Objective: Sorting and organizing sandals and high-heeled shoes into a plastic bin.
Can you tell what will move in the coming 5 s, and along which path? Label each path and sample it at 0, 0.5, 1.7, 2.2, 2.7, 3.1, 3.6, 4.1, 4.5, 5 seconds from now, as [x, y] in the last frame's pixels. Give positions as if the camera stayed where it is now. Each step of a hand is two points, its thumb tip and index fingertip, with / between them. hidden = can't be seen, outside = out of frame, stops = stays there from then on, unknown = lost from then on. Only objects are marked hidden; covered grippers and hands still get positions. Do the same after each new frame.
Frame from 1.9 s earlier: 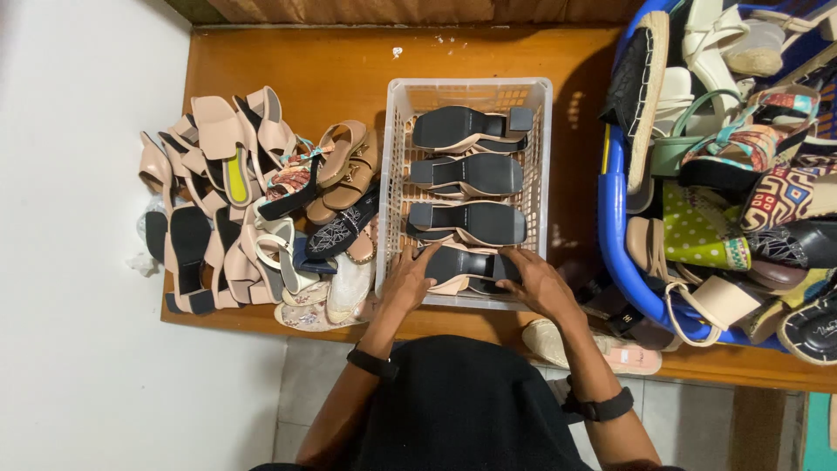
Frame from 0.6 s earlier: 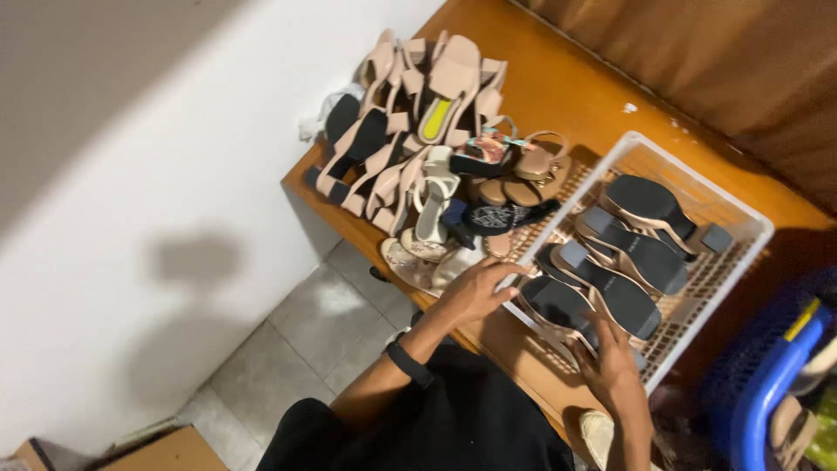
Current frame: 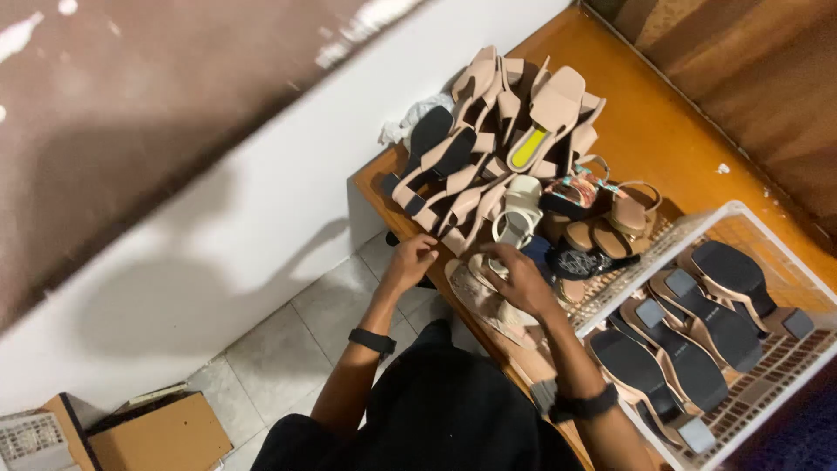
beige block-heel mule with black sole: [438, 167] hidden [500, 245] [625, 340] [671, 390] [665, 389] [663, 391] [671, 391] [679, 387] [672, 398]
left hand: [437, 253]/[435, 242] [399, 202]/[398, 201] [446, 242]/[450, 235] [577, 330]/[596, 273] [621, 361]/[648, 334] [619, 359]/[640, 329] [646, 357]/[645, 331] [642, 356]/[652, 350] [639, 357]/[647, 342] [529, 288]/[530, 276]
right hand: [483, 270]/[486, 248] [425, 220]/[427, 213] [557, 264]/[562, 242] [681, 390]/[690, 375] [698, 455]/[767, 436] [695, 453]/[754, 429] [703, 451]/[741, 428] [707, 448]/[718, 426] [697, 435]/[704, 416] [604, 343]/[611, 320]

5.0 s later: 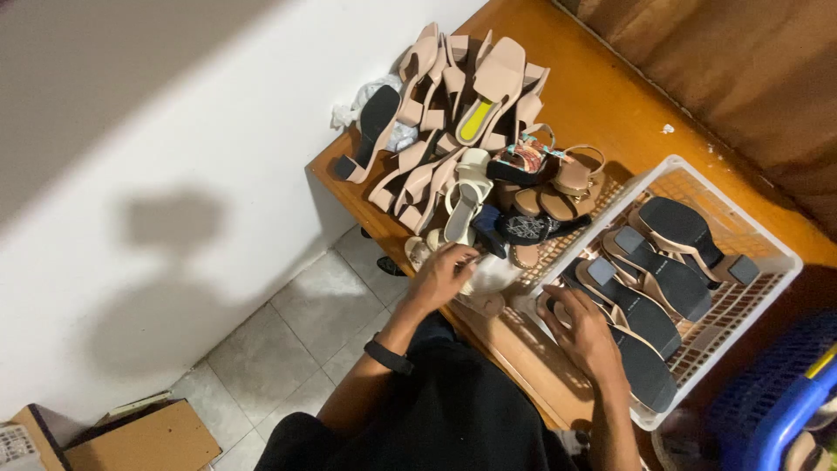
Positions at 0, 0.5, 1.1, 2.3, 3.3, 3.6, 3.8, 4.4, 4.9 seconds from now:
beige block-heel mule with black sole: [435, 190] [435, 190] [434, 185] [416, 187] [629, 285] [712, 335] [692, 333] [672, 322] [661, 319]
left hand: [474, 266]/[474, 255] [429, 225]/[426, 214] [427, 212]/[420, 209] [403, 187]/[399, 188] [590, 297]/[606, 291] [627, 249]/[653, 240] [623, 284]/[630, 255] [612, 295]/[608, 258] [594, 294]/[595, 275]
right hand: [541, 311]/[547, 288] [455, 241]/[458, 219] [464, 234]/[472, 218] [466, 238]/[477, 210] [620, 371]/[656, 332] [705, 410]/[765, 387] [713, 400]/[763, 375] [709, 373]/[741, 349] [695, 371]/[724, 346]

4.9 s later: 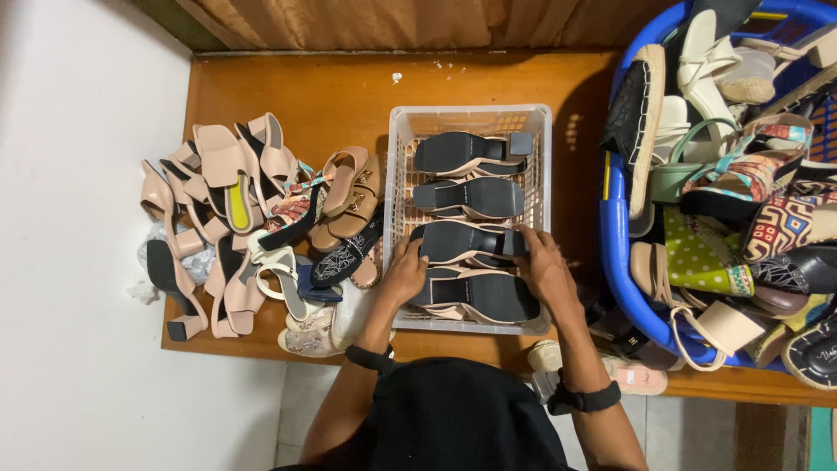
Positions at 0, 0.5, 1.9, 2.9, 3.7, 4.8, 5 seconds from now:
beige block-heel mule with black sole: [468, 243] [468, 239] [444, 250] stops
beige block-heel mule with black sole: [243, 292] [243, 292] [245, 284] [209, 292] [181, 310] [362, 322] [396, 323]
white strappy sandal: [281, 276] [281, 276] [281, 276] [253, 271] [289, 261] [263, 273] [263, 273]
left hand: [424, 257]/[418, 239] [441, 258]/[428, 237] [243, 331]/[226, 324] [169, 315]/[164, 314] [131, 326]/[133, 330] [292, 315]/[307, 316] [303, 303]/[327, 289]
right hand: [516, 264]/[518, 227] [516, 256]/[519, 230] [216, 338]/[212, 312] [221, 340]/[222, 310] [290, 319]/[284, 297] [293, 393]/[303, 295] [350, 367]/[368, 295]

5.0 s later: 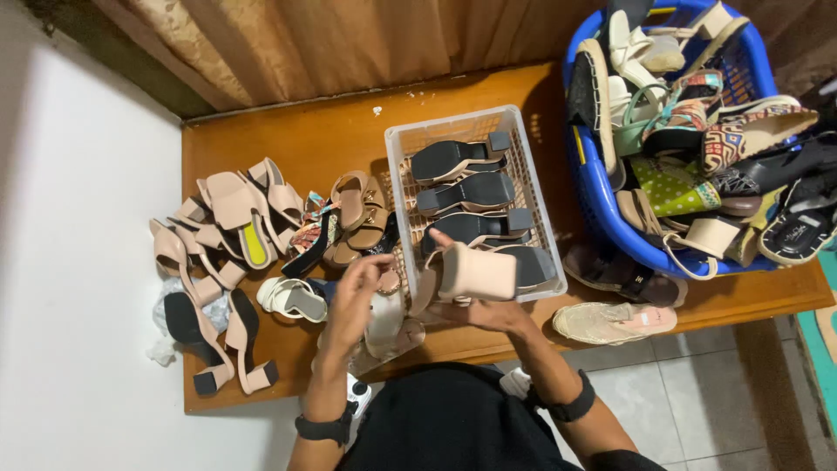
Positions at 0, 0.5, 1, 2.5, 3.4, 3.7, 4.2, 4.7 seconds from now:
beige block-heel mule with black sole: [460, 277] [493, 261] [503, 213] [494, 220] [483, 236] stops
beige block-heel mule with black sole: [245, 338] [245, 338] [245, 338] [245, 338] [245, 338] [245, 338] [240, 348] [256, 387]
left hand: [377, 271]/[390, 263] [474, 267]/[458, 248] [466, 211]/[453, 206] [452, 227]/[435, 217] [354, 341]/[347, 328] [286, 397]/[280, 386] [274, 388]/[235, 391] [273, 383]/[251, 386]
right hand: [437, 312]/[439, 243] [518, 286]/[508, 232] [541, 243]/[542, 178] [534, 225]/[533, 197] [450, 304]/[439, 258] [357, 342]/[341, 304] [261, 383]/[246, 349] [262, 386]/[251, 354]

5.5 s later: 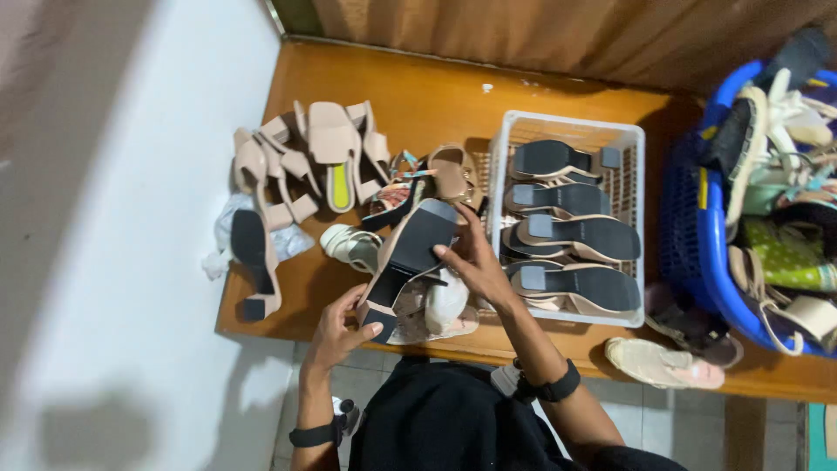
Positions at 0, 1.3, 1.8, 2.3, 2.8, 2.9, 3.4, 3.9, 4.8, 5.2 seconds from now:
beige block-heel mule with black sole: [405, 266] [615, 161] [595, 175] [586, 180] [568, 189] [565, 187] [567, 194] [572, 194] [562, 193] [562, 193]
left hand: [380, 326]/[373, 285] [569, 161]/[537, 135] [555, 164]/[524, 148] [557, 159]/[521, 161] [548, 164]/[529, 174] [546, 164]/[529, 176] [541, 165]/[519, 184] [548, 168]/[524, 187] [529, 192]/[528, 189] [428, 266]/[428, 260]
right hand: [437, 253]/[456, 205] [671, 225]/[694, 187] [667, 195]/[674, 157] [652, 202]/[653, 166] [614, 205]/[616, 179] [613, 207]/[614, 182] [610, 207]/[612, 184] [620, 205]/[624, 187] [657, 202]/[662, 175] [516, 255]/[509, 228]

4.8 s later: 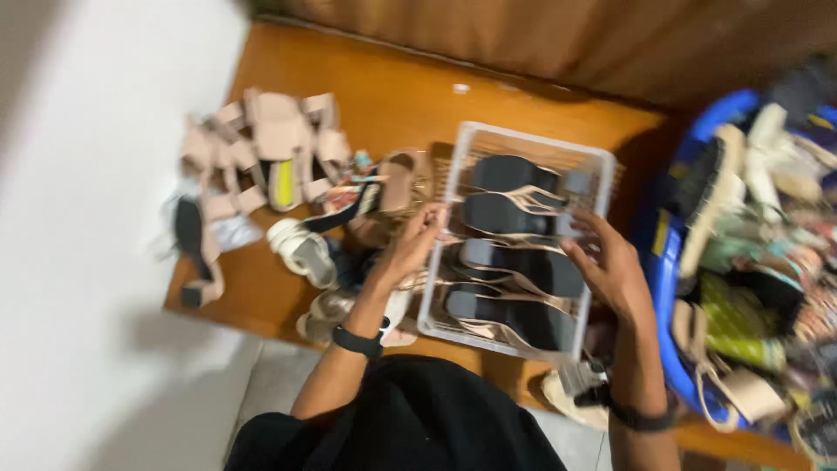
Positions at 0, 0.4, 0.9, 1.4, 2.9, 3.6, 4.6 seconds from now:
beige block-heel mule with black sole: [195, 249] [195, 249] hidden hidden [390, 271] [503, 244] [518, 221]
left hand: [441, 216]/[448, 211] [327, 282]/[337, 273] [194, 336]/[213, 324] [124, 332]/[129, 317] [326, 299]/[316, 253] [444, 252]/[448, 215] [453, 226]/[466, 207]
right hand: [562, 245]/[574, 215] [407, 284]/[408, 254] [228, 319]/[224, 295] [225, 288]/[222, 261] [449, 276]/[451, 257] [543, 271]/[567, 246] [564, 247]/[569, 228]

